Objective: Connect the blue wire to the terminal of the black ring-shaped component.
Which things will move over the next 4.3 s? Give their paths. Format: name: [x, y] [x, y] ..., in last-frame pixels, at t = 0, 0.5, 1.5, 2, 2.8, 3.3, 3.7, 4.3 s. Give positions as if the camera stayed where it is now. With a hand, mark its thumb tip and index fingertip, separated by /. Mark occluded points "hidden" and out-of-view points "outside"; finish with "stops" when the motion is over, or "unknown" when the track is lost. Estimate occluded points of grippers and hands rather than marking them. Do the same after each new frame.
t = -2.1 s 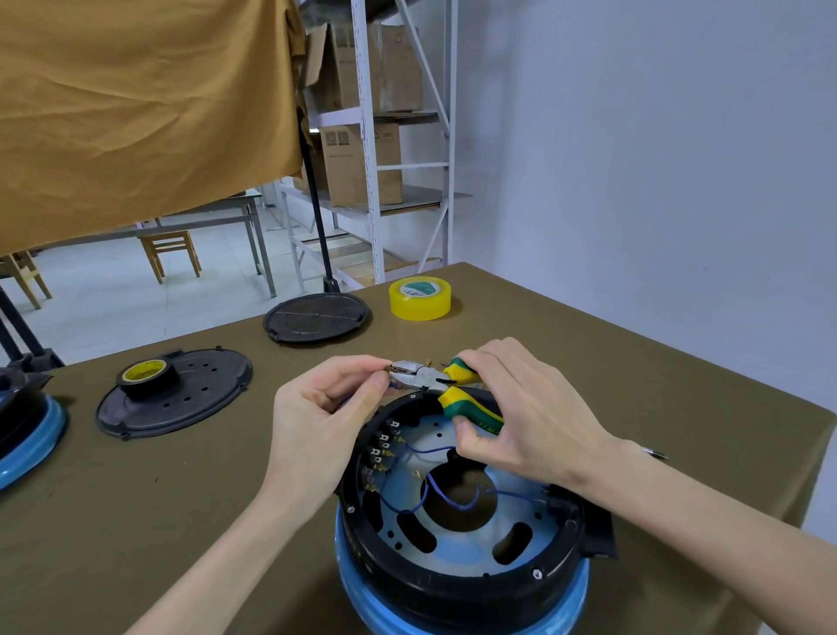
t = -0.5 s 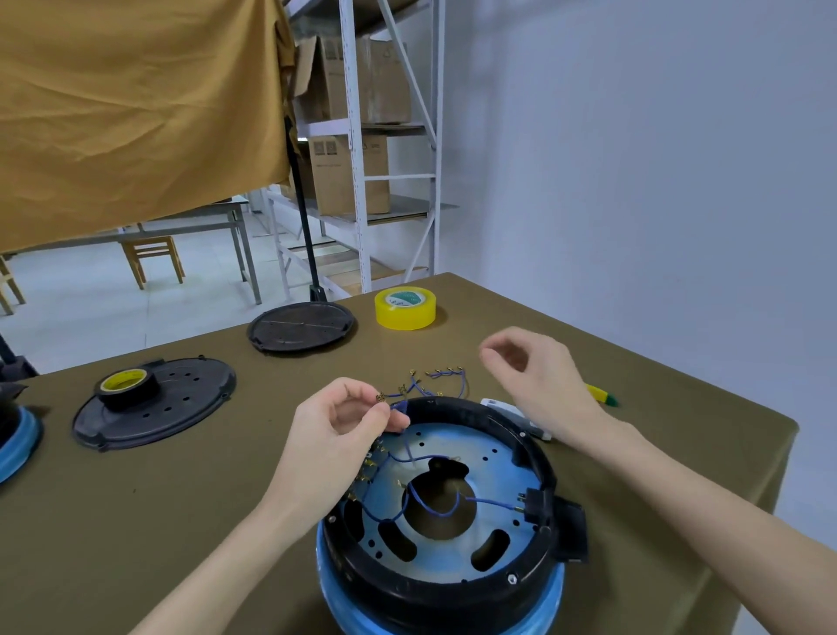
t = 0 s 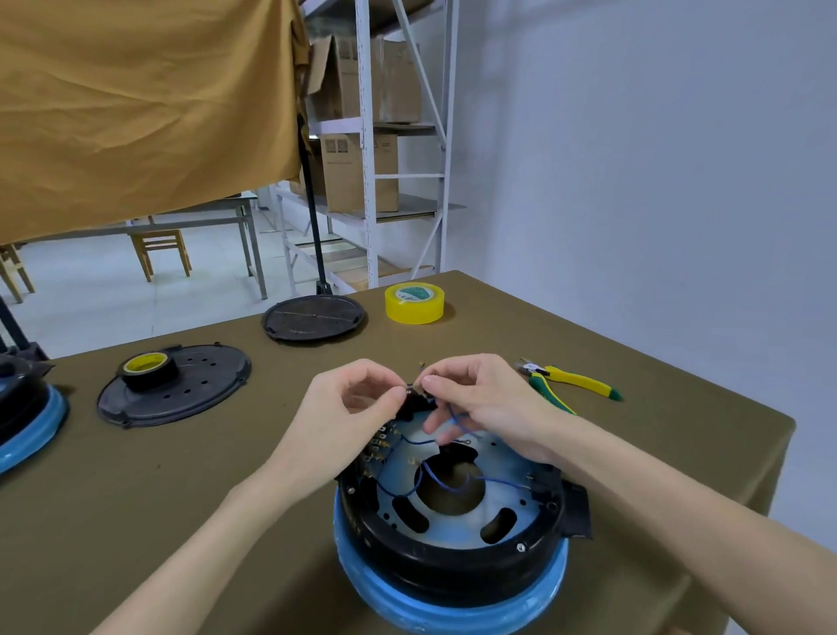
blue wire with brass terminals: [451, 414] [428, 436] [423, 434] [422, 438] [419, 443] hidden hidden hidden
left hand: [399, 390]/[405, 395] [362, 401]/[374, 400] [364, 401]/[375, 402] [363, 403]/[374, 405] [367, 404]/[380, 406] [368, 404]/[382, 405] [368, 405]/[382, 406] [369, 403]/[375, 421]
right hand: [423, 381]/[414, 392] [412, 441]/[410, 444] [400, 432]/[409, 446] [394, 430]/[404, 448] [401, 424]/[423, 450] [396, 440]/[401, 449] stops

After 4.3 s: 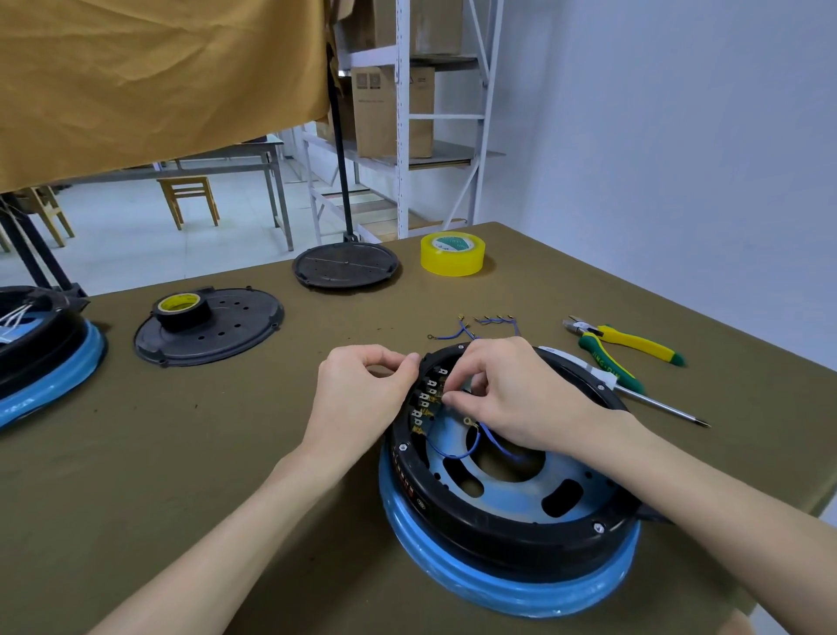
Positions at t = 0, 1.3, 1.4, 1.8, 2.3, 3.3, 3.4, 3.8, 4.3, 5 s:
left hand: [413, 353]/[419, 373] [395, 354]/[397, 393] [396, 354]/[404, 394] [395, 357]/[409, 396] [395, 358]/[411, 391] [401, 355]/[418, 385] [406, 355]/[421, 387] [409, 359]/[422, 384] [417, 366]/[422, 379] [415, 365]/[427, 367]

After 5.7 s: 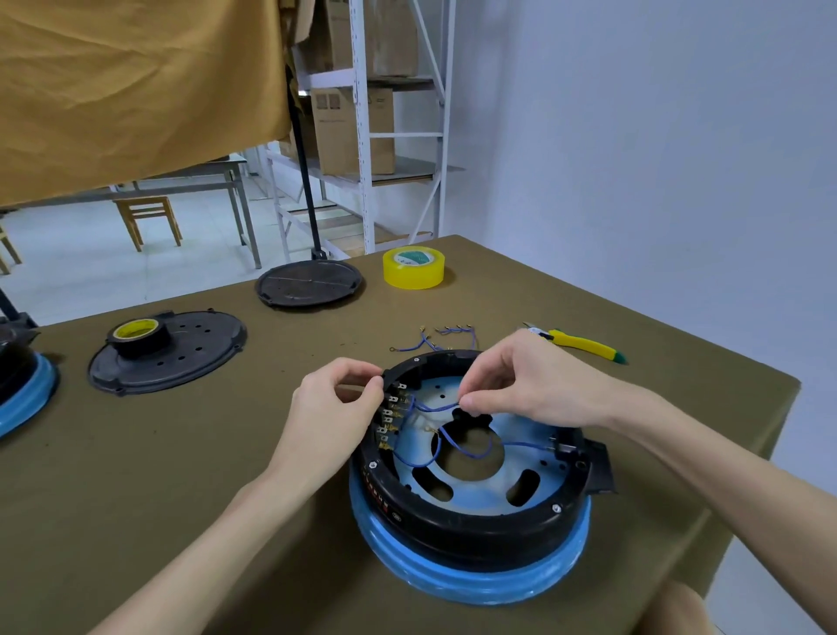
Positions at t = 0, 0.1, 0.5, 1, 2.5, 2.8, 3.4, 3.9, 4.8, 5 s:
long blue wire with brass terminals: hidden hidden [434, 344] [423, 337] [427, 360] [450, 381] [433, 392] [412, 410] [399, 422] [398, 421]
left hand: [375, 376]/[383, 373] [375, 376]/[383, 373] [371, 380]/[388, 372] [377, 379]/[393, 373] [402, 321]/[398, 316] [417, 345]/[424, 340] [416, 394]/[436, 335] [372, 374]/[391, 366] [370, 376]/[403, 387] [370, 376]/[401, 391]
right hand: [460, 399]/[461, 404] [467, 386]/[470, 394] [471, 310]/[474, 339] [432, 349]/[446, 352] [429, 374]/[424, 381] [434, 349]/[420, 363] [441, 394]/[438, 397] [412, 410]/[417, 419] [403, 417]/[406, 433] [403, 417]/[406, 434]

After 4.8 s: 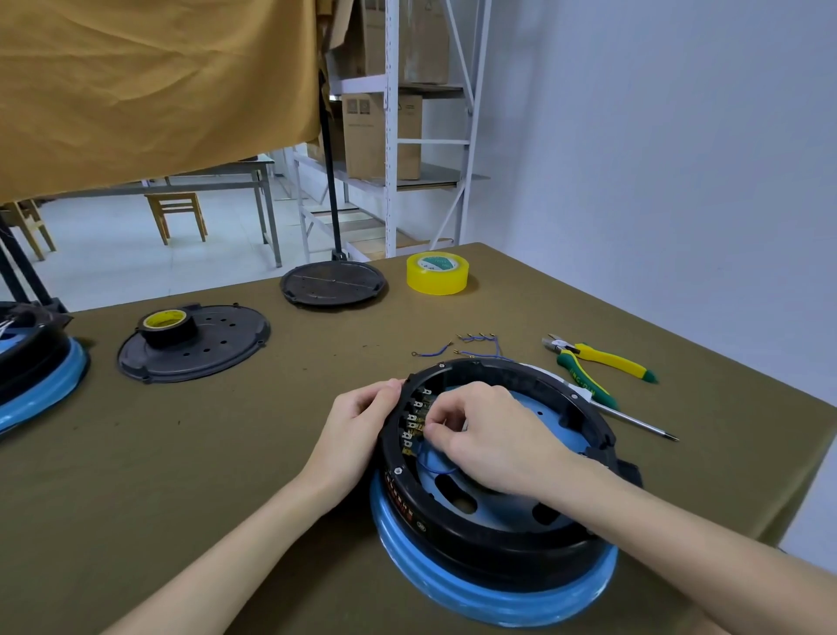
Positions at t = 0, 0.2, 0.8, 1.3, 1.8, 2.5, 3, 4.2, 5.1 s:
black ring-shaped component with blue base: [496, 474] [495, 474] [496, 474] [496, 473] [489, 469] [491, 468] [488, 465] [494, 464] [459, 455]
long blue wire with brass terminals: [422, 428] [422, 428] [415, 426] [411, 423] [441, 416] [489, 404] stops
blue wire with brass connectors: hidden hidden hidden hidden hidden [465, 336] [462, 303] [453, 390] [512, 419]
left hand: [395, 379]/[428, 393] [395, 379]/[425, 397] [394, 377]/[433, 374] [390, 378]/[424, 372] [403, 396]/[421, 370] [402, 392]/[422, 370] [404, 391]/[423, 368] [445, 354]/[458, 363] [527, 407]/[529, 422]
right hand: [427, 423]/[430, 440] [427, 424]/[430, 441] [416, 416]/[424, 426] [418, 420]/[419, 434] [413, 401]/[425, 415] [459, 308]/[459, 322] [447, 268]/[443, 282] [554, 333]/[541, 348] [514, 362]/[511, 390]

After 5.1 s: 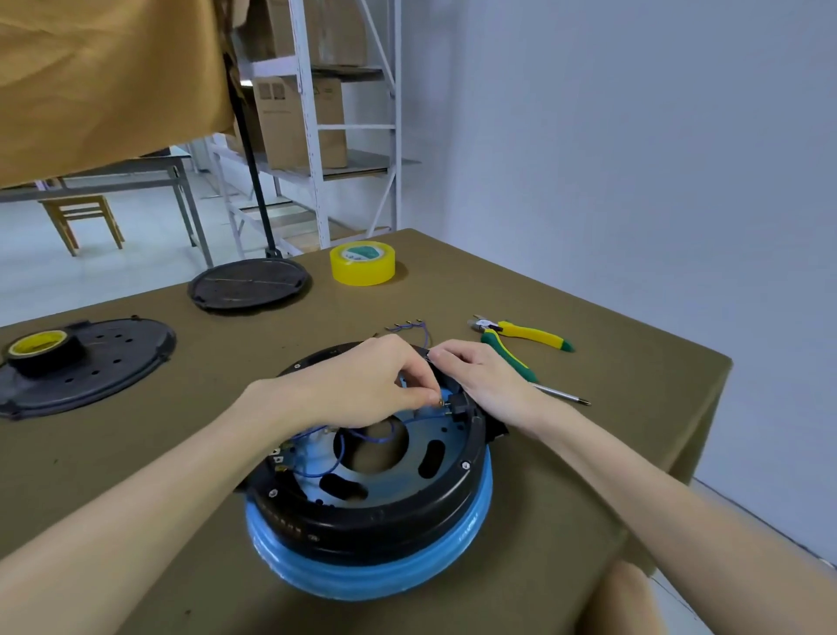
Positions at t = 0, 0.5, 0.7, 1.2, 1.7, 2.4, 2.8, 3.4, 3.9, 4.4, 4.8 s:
blue wire with brass connectors: [425, 407] [417, 410] [435, 404] [436, 337] [439, 404] [441, 406] [441, 406] [447, 405] [442, 407] [405, 413] [384, 422]
left hand: [440, 393]/[441, 408] [431, 391]/[437, 399] [436, 396]/[441, 398] [444, 340]/[451, 336] [439, 396]/[435, 410] [437, 401]/[442, 411] [435, 401]/[439, 409] [442, 398]/[443, 410] [438, 398]/[436, 417] [398, 356]/[406, 371] [313, 365]/[333, 348]
right hand: [429, 349]/[428, 377] [431, 345]/[422, 367] [433, 345]/[422, 371] [434, 347]/[428, 374] [433, 345]/[423, 370] [433, 344]/[425, 371] [433, 344]/[424, 371] [434, 344]/[430, 370] [433, 343]/[428, 369] [433, 347]/[427, 372] [411, 414]/[421, 415]

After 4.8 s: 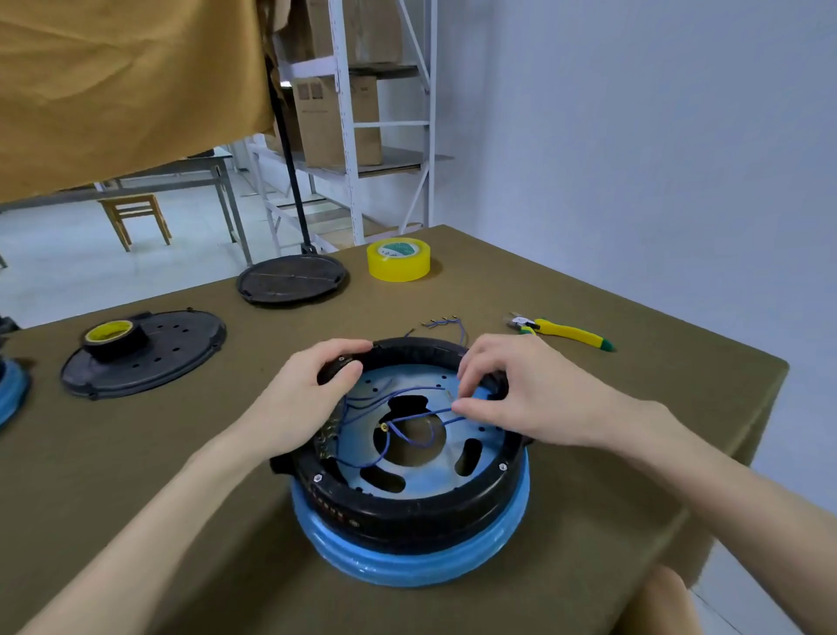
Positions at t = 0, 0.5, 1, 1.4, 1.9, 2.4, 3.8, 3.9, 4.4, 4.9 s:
black ring-shaped component with blue base: [408, 445] [417, 444] [416, 448] [414, 450] [414, 454] [417, 455] [398, 467] [398, 467] [398, 467] [407, 471]
blue multi-terminal jumper wire: [446, 322] [446, 322] [444, 325] [457, 285] [444, 324] hidden hidden hidden hidden [429, 326]
short blue wire with ring terminal: [409, 333] [409, 333] [409, 333] [409, 333] [409, 333] hidden [392, 331] [398, 325] [400, 337] [344, 416]
left hand: [356, 357]/[374, 341] [360, 366]/[372, 345] [360, 369]/[372, 333] [357, 371]/[368, 338] [331, 357]/[366, 343] [330, 357]/[362, 341] [354, 322]/[382, 319] [340, 323]/[386, 319] [371, 336]/[379, 333] [333, 359]/[351, 359]
right hand: [451, 407]/[460, 409] [469, 382]/[478, 394] [467, 325]/[469, 328] [470, 295]/[470, 302] [455, 306]/[457, 300] [407, 332]/[414, 324] [405, 325]/[399, 326] [410, 319]/[406, 318] [410, 334]/[403, 338] [345, 417]/[350, 434]

